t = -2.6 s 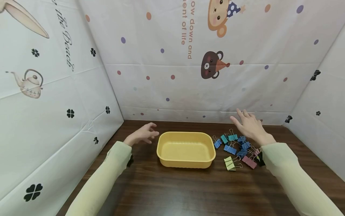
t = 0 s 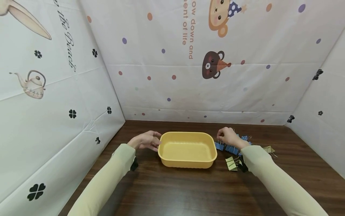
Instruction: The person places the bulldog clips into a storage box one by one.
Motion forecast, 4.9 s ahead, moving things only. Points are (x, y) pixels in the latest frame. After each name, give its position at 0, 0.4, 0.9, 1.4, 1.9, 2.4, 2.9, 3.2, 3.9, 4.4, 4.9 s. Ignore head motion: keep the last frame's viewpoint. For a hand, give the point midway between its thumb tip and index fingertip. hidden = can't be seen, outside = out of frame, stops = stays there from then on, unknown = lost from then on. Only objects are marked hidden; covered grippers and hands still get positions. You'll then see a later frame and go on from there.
blue binder clip: (219, 146) (219, 147) (218, 143) (217, 136) (212, 130) (203, 131) (194, 133) (188, 136) (180, 142) (177, 146) (174, 152)
right hand: (220, 139) (220, 139) (221, 135) (221, 128) (215, 122) (205, 122) (195, 125) (188, 128) (179, 134) (176, 138) (186, 132)

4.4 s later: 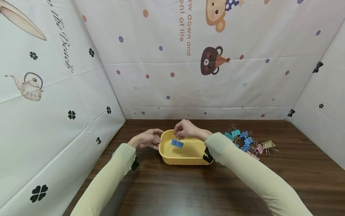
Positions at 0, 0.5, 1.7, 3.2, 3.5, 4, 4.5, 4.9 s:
blue binder clip: (231, 146) (231, 146) (231, 146) (226, 140) (223, 137) (216, 132) (209, 131) (204, 133)
right hand: (176, 136) (186, 130) (233, 133) (229, 132) (225, 129) (219, 124) (211, 124) (206, 125)

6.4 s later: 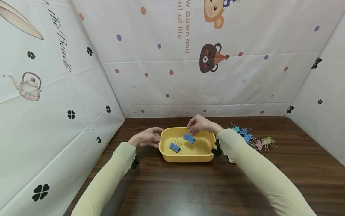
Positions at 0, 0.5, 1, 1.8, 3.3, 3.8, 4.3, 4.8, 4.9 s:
teal binder clip: (227, 133) (227, 133) (227, 133) (227, 133) (226, 134) (222, 131) (215, 127) (209, 127) (208, 128)
right hand: (190, 131) (188, 133) (193, 132) (222, 126) (230, 128) (226, 124) (220, 121) (213, 120) (212, 121)

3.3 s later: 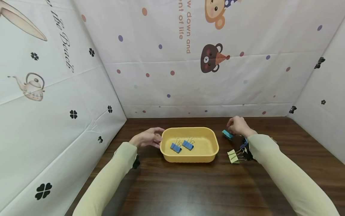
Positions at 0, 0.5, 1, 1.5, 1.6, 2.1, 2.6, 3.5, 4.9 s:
teal binder clip: (227, 134) (223, 131) (216, 128) (210, 128) (209, 128) (204, 132) (201, 134) (198, 146) (198, 146)
right hand: (231, 128) (227, 125) (221, 121) (214, 121) (213, 121) (207, 125) (203, 128) (205, 125) (236, 126)

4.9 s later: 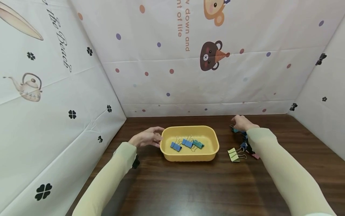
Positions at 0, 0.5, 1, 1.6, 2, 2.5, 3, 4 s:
teal binder clip: (236, 130) (236, 130) (236, 133) (232, 134) (231, 134) (231, 135) (229, 132) (220, 127)
right hand: (236, 124) (236, 123) (234, 125) (234, 126) (235, 124) (235, 126) (233, 123) (223, 118)

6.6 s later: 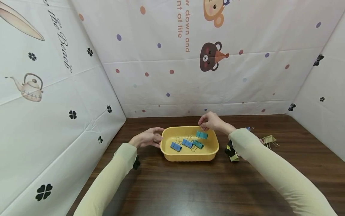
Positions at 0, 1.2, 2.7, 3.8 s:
blue binder clip: hidden (249, 136) (247, 138) (242, 138)
right hand: (202, 126) (231, 117) (248, 129) (244, 130)

